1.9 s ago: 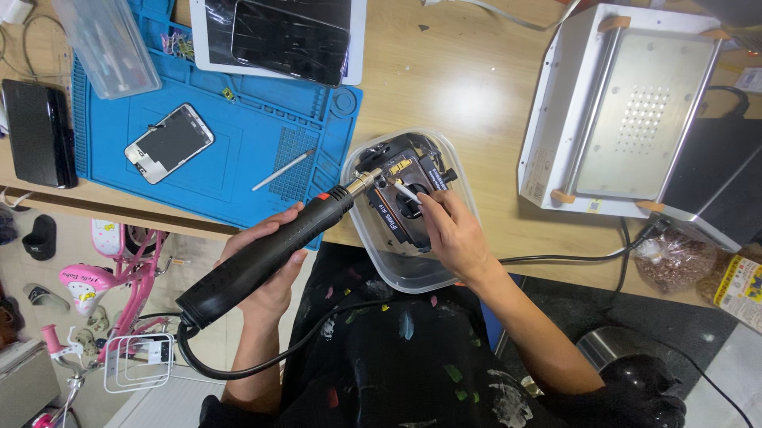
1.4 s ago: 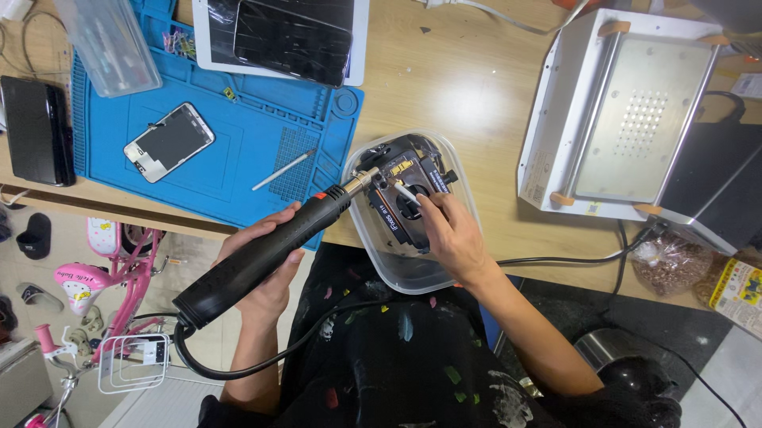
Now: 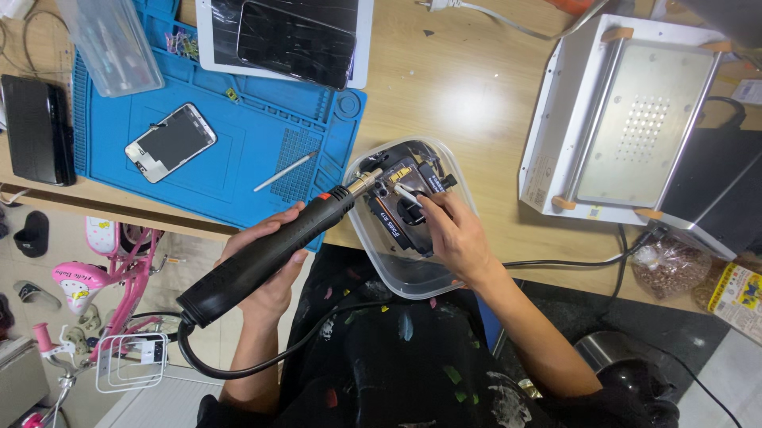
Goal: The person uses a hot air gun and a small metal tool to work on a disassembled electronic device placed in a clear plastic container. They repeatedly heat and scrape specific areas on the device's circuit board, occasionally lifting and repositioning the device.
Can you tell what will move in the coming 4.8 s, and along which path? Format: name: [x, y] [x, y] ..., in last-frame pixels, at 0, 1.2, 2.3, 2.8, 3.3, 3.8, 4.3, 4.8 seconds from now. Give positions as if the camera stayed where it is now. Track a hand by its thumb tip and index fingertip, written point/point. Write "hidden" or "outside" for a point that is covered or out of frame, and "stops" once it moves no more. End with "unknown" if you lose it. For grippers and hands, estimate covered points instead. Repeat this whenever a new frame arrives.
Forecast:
black hot air gun: [274, 251] [272, 250] [255, 257] [255, 256] [257, 255] [265, 255] [271, 251] [263, 252]
thin metal scraping tool: [408, 195] [409, 193] [415, 188] [412, 191] [413, 194] [414, 187] [423, 180] [418, 199]
left hand: [307, 248]/[277, 225] [303, 249]/[274, 226] [291, 252]/[259, 230] [289, 253]/[258, 229] [291, 254]/[261, 229] [299, 253]/[271, 228] [306, 250]/[277, 225] [299, 249]/[268, 227]
right hand: [425, 215]/[419, 197] [424, 211]/[421, 194] [429, 204]/[425, 190] [427, 204]/[423, 190] [427, 209]/[424, 196] [428, 206]/[426, 192] [434, 201]/[433, 185] [434, 211]/[430, 199]

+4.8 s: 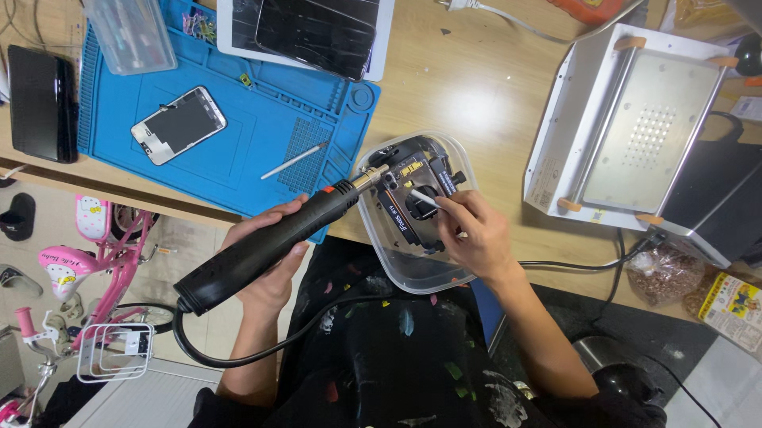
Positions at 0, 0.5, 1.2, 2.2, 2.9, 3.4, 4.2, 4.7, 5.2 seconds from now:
black hot air gun: [272, 243] [268, 248] [266, 254] [275, 249] [296, 236] [297, 234] [294, 230] [286, 232] [287, 229]
thin metal scraping tool: [426, 199] [424, 189] [424, 183] [486, 180] [452, 168] [445, 168] [440, 161] [438, 158] [435, 155]
left hand: [307, 242]/[278, 218] [303, 247]/[274, 221] [303, 251]/[272, 228] [312, 244]/[278, 221] [334, 232]/[306, 206] [335, 230]/[305, 205] [331, 229]/[302, 204] [324, 229]/[293, 206] [323, 227]/[292, 205]
right hand: [441, 212]/[438, 199] [440, 204]/[436, 190] [444, 195]/[433, 181] [499, 193]/[500, 181] [480, 175]/[469, 163] [473, 178]/[459, 162] [469, 171]/[452, 152] [464, 164]/[453, 154] [461, 166]/[444, 149]

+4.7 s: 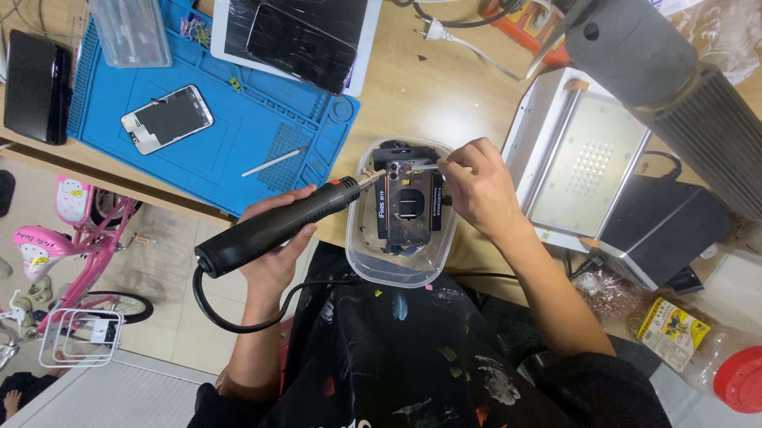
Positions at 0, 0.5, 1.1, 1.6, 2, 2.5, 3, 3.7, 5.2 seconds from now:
black hot air gun: [281, 224] [282, 221] [281, 222] [276, 229] [274, 230] [274, 230] [274, 228] [270, 229] [264, 247]
thin metal scraping tool: [427, 168] [425, 165] [423, 168] [419, 170] [416, 169] [415, 166] [413, 166] [411, 162] [408, 149]
left hand: [317, 223]/[290, 199] [316, 222]/[289, 199] [314, 222]/[288, 199] [309, 230]/[283, 206] [308, 228]/[281, 206] [307, 228]/[279, 206] [307, 227]/[280, 205] [303, 227]/[276, 205] [297, 240]/[266, 218]
right hand: [451, 175]/[442, 165] [449, 177]/[434, 159] [452, 182]/[425, 159] [446, 182]/[426, 166] [444, 174]/[424, 165] [443, 170]/[423, 161] [448, 174]/[421, 162] [441, 167]/[418, 157] [434, 145]/[420, 142]

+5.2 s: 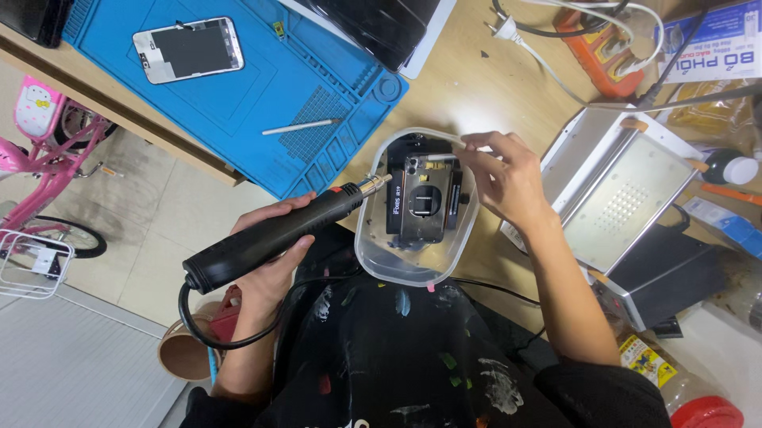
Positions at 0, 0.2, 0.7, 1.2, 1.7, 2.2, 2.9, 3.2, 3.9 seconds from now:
black hot air gun: [277, 234] [281, 232] [312, 231] [311, 227] stops
thin metal scraping tool: [443, 157] [461, 179] [476, 188] [471, 189] [463, 189] [467, 192] [464, 190] stops
phone body clamped in black repair fixture: [423, 196] [428, 207] [433, 226] stops
clear plastic container: [418, 208] [421, 218] [423, 234] stops
left hand: [313, 233]/[285, 204] [318, 234]/[291, 206] [349, 236]/[332, 199] [350, 233]/[332, 198] [344, 234]/[325, 200] [345, 235]/[326, 201] [344, 235]/[326, 202] [343, 234]/[323, 203] [340, 233]/[319, 202]
right hand: [470, 159]/[457, 153] [482, 183]/[475, 176] [497, 196]/[495, 191] [495, 197]/[489, 193] [485, 197]/[475, 189] [494, 200]/[485, 193] [485, 199]/[476, 186] [481, 200]/[473, 185] [488, 206]/[478, 187]

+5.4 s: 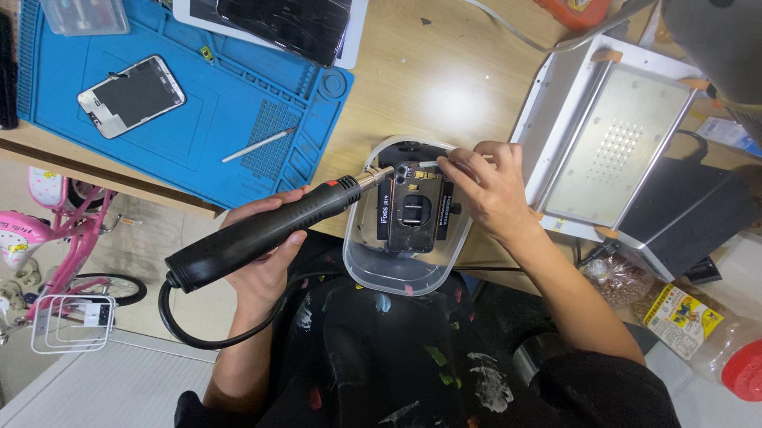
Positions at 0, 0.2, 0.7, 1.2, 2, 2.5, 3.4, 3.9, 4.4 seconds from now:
right hand: [460, 174]/[441, 158] [457, 175]/[437, 161] [453, 173]/[436, 158] [449, 181]/[433, 160] [444, 182]/[430, 165] [459, 179]/[434, 164] [459, 180]/[431, 161] [456, 178]/[424, 162] [452, 175]/[436, 167]

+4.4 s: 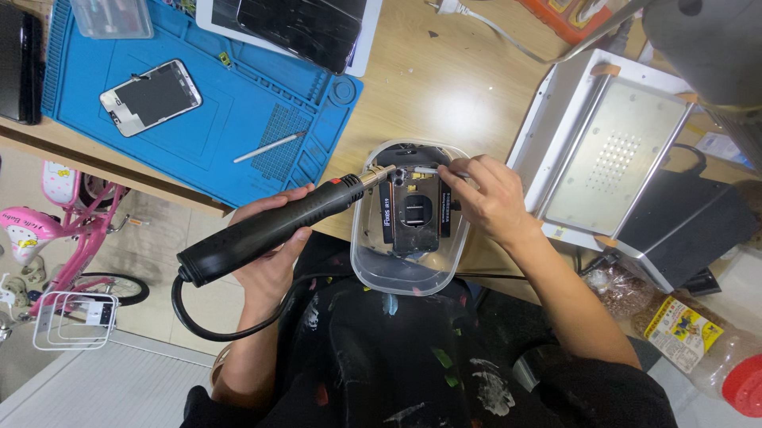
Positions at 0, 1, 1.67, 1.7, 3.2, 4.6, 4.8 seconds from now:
thin metal scraping tool: [427, 171] [411, 157] [406, 158] [405, 158] [435, 154] [427, 155] [423, 156]
left hand: [311, 226]/[283, 200] [302, 221]/[275, 196] [299, 218]/[272, 194] [299, 218]/[273, 194] [297, 219]/[269, 194] [306, 214]/[279, 190] [308, 211]/[281, 187]
right hand: [457, 178]/[442, 170] [436, 160]/[422, 147] [438, 161]/[421, 151] [436, 160]/[420, 152] [463, 161]/[449, 149] [457, 162]/[439, 151] [458, 166]/[438, 154]

